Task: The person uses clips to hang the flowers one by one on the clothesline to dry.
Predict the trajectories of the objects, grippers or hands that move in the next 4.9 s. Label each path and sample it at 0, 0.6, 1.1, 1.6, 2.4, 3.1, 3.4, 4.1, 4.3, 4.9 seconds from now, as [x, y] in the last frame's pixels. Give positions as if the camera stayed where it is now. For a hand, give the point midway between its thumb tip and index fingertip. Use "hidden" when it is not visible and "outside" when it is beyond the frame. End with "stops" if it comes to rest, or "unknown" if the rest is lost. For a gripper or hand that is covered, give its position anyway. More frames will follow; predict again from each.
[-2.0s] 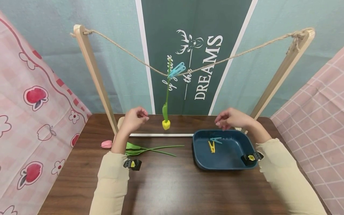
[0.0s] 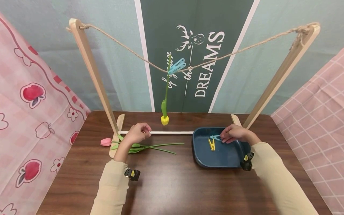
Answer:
light blue clothespin: [216, 138] [216, 138] [216, 138] [217, 138] [218, 135] [209, 132] [201, 130] [190, 132] [189, 133] [187, 133]
left hand: [151, 134] [152, 135] [153, 136] [153, 137] [154, 138] [163, 136] [172, 137] [183, 136] stops
right hand: [227, 138] [226, 139] [227, 139] [228, 138] [231, 135] [222, 131] [213, 130] [202, 131] [200, 131] [199, 131]

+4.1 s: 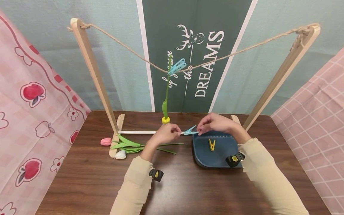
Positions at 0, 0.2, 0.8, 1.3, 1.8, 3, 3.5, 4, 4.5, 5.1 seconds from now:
right hand: [202, 130] [200, 131] [199, 131] [198, 132] [199, 130] [194, 133] stops

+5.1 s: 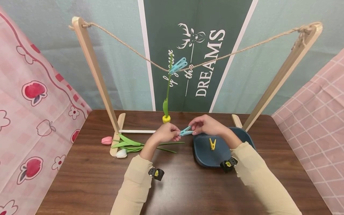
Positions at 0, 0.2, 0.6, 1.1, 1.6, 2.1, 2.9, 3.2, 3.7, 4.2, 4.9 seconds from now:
light blue clothespin: [185, 131] [185, 132] [186, 131] [186, 130] [186, 130] [186, 130] [187, 129] [189, 129] [191, 128] stops
left hand: [183, 135] [183, 135] [184, 135] [184, 136] [183, 135] [183, 135] [176, 133] [171, 133] [162, 135] [158, 140] [157, 143]
right hand: [194, 131] [195, 131] [195, 130] [194, 131] [194, 131] [195, 130] [198, 128] [199, 128] [201, 127] [202, 128] [203, 130]

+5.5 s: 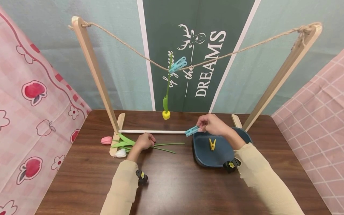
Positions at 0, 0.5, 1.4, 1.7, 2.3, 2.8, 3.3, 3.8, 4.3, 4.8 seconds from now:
white tulip with green stem: [152, 146] [152, 146] [152, 146] [152, 144] [151, 141] [154, 137] [156, 134] [159, 130] [162, 126] [166, 120]
left hand: [156, 145] [155, 147] [155, 147] [155, 146] [153, 143] [155, 139] [157, 136] [159, 132] [163, 130] [169, 124]
right hand: [203, 130] [202, 130] [204, 130] [204, 130] [206, 130] [207, 129] [207, 129] [207, 129] [209, 129] [210, 129]

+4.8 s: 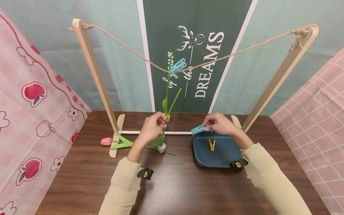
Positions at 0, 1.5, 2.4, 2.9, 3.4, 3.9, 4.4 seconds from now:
light blue clothespin: [198, 129] [201, 129] [203, 128] [205, 122] [208, 114] [209, 106] [210, 98]
white tulip with green stem: [166, 120] [178, 105] [180, 100] [181, 99] stops
left hand: [168, 124] [180, 106] [183, 101] [184, 99] stops
right hand: [209, 129] [212, 129] [214, 128] [217, 122] [220, 113] [222, 104] [223, 96]

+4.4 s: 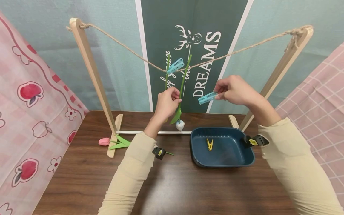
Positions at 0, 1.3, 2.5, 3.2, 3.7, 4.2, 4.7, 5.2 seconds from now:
light blue clothespin: [207, 98] [203, 73] [197, 63] [195, 67] stops
right hand: [220, 95] [216, 69] [210, 57] [208, 61] [207, 63] [206, 62] [206, 62] [208, 68]

